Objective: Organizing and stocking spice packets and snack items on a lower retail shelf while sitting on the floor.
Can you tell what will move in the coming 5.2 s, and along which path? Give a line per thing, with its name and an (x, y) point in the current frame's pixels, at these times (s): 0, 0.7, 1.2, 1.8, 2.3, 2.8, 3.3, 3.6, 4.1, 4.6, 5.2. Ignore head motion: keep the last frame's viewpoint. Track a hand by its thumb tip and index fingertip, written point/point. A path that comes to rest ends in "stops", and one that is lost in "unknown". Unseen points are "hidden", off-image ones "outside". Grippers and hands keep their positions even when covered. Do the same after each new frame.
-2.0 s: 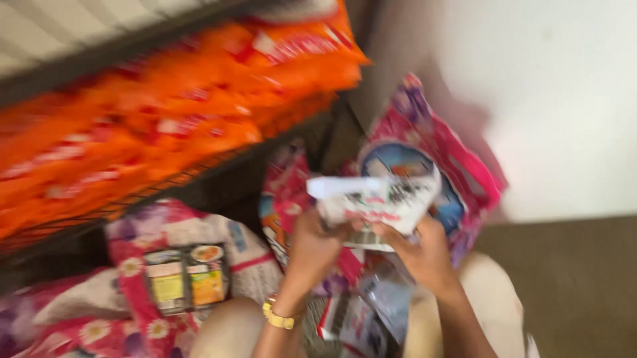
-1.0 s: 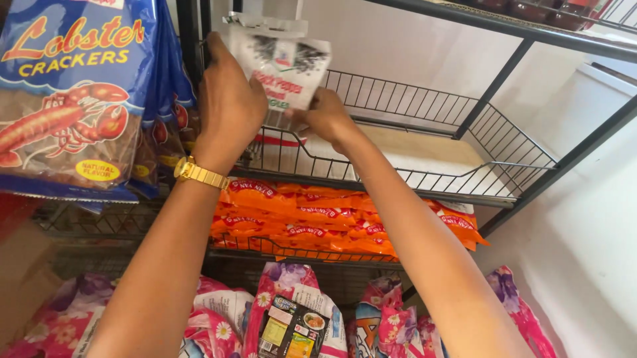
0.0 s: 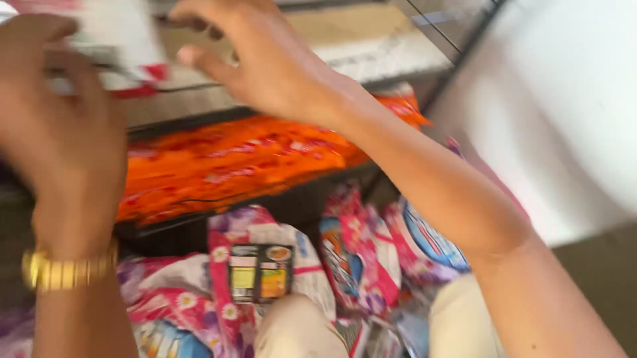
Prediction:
white black pepper packet: hidden (426, 346) (432, 352) (444, 255) (432, 202) (418, 206) (424, 197) (420, 195) (387, 167) outside outside
left hand: (70, 84)/(86, 52) (407, 330)/(412, 329) (402, 342)/(416, 330) (407, 249)/(411, 249) (391, 211)/(397, 209) (399, 220)/(396, 212) (385, 199)/(391, 221) (381, 198)/(390, 210) (320, 177)/(318, 168) outside outside
right hand: (190, 53)/(184, 10) (451, 322)/(453, 325) (453, 295)/(460, 302) (482, 238)/(447, 244) (430, 231)/(429, 215) (419, 229)/(420, 214) (453, 204)/(432, 203) (439, 214)/(427, 206) (395, 187)/(401, 169) outside (76, 47)/(101, 42)

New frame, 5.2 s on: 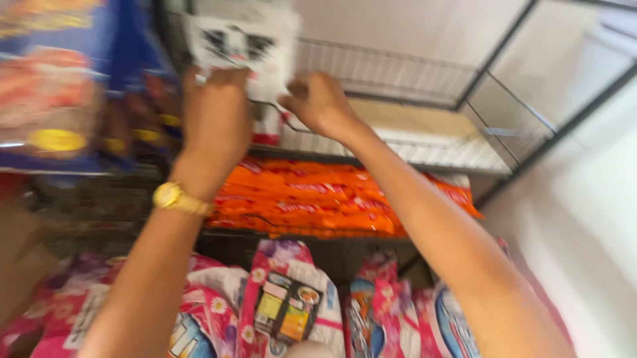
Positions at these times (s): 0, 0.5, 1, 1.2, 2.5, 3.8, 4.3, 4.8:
white black pepper packet: (246, 70) hidden hidden hidden hidden (216, 119) hidden hidden
white black pepper packet: outside outside outside outside (423, 327) (264, 40) (216, 98) hidden
left hand: (238, 100)/(249, 80) outside outside outside (435, 344)/(428, 323) unknown
right hand: (282, 99)/(294, 99) outside outside outside (456, 350)/(446, 336) (285, 56)/(290, 56) (241, 122)/(254, 130) (350, 237)/(345, 223)

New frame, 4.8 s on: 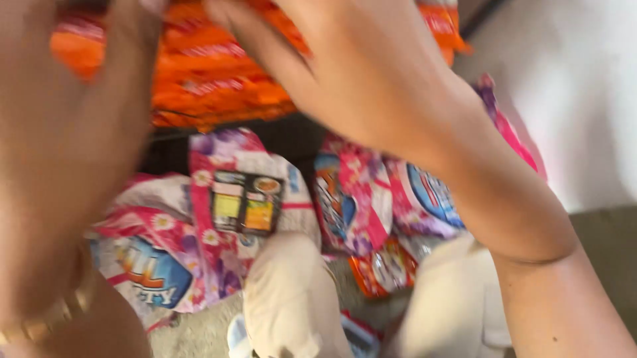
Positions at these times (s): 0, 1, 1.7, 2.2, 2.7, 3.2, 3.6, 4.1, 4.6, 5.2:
white black pepper packet: (422, 246) hidden (399, 239) (394, 197) (413, 161) (423, 102) outside outside outside hidden
left hand: (155, 24)/(163, 15) (403, 246)/(397, 251) (440, 274)/(438, 256) (388, 210)/(365, 189) (393, 181)/(382, 166) (358, 144)/(341, 130) (318, 151)/(320, 145) (326, 156)/(328, 149) (332, 156)/(338, 151) (392, 271)/(394, 267)
right hand: (257, 30)/(243, 3) (442, 236)/(448, 241) (400, 232)/(408, 196) (425, 192)/(424, 169) (413, 181)/(414, 172) (425, 120)/(432, 102) unknown

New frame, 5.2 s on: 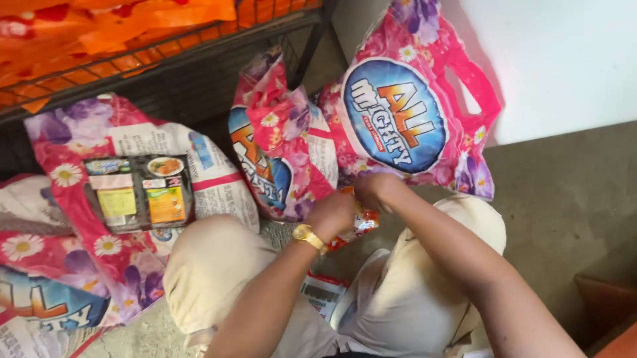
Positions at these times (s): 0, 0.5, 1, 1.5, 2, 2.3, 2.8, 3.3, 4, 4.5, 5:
orange bread crumbs bag: (353, 221) (346, 205) (367, 252) (369, 140) (353, 114) (355, 116) (384, 96) (420, 53) (389, 73) (368, 4) outside
left hand: (346, 214)/(348, 209) (360, 225)/(355, 222) (372, 213)/(371, 210) (267, 75)/(320, 78) (307, 92)/(305, 73) (284, 84)/(282, 85) (312, 108)/(315, 116) (343, 130)/(345, 147) (331, 114)/(324, 97) outside outside
right hand: (351, 201)/(354, 196) (344, 202)/(339, 193) (353, 231)/(344, 225) (397, 150)/(389, 121) (370, 101)/(359, 81) (374, 104)/(369, 83) (409, 86)/(401, 69) (449, 37)/(449, 27) (423, 71)/(410, 39) outside outside

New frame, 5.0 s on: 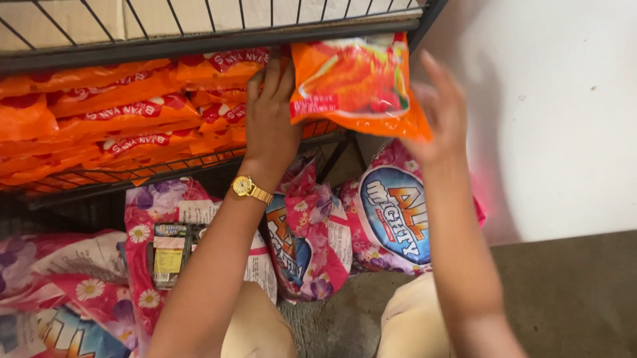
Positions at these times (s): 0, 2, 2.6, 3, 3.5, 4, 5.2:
orange bread crumbs bag: (356, 85) hidden hidden (298, 91) stops
right hand: (409, 75)/(390, 64) (262, 277)/(259, 277) outside (249, 312)/(235, 313) (271, 237)/(244, 218) (287, 241)/(283, 201) outside

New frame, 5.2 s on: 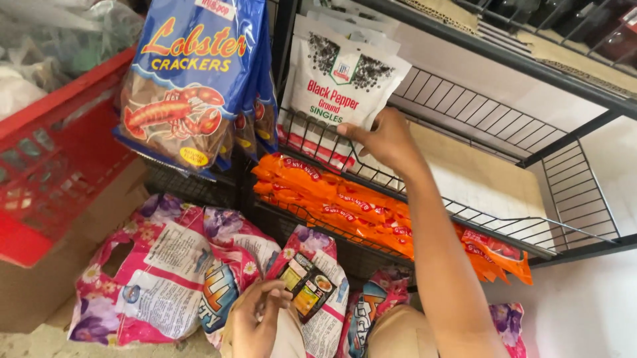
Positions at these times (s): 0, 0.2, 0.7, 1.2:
white black pepper packet: (333, 99) (330, 95) (324, 112) (324, 112)
left hand: (278, 291)/(284, 283) (282, 293)/(287, 285) (292, 295)/(296, 288) (303, 302)/(298, 279)
right hand: (341, 125)/(349, 120) (347, 111)/(356, 114) (358, 123)/(365, 118) (325, 293)/(329, 292)

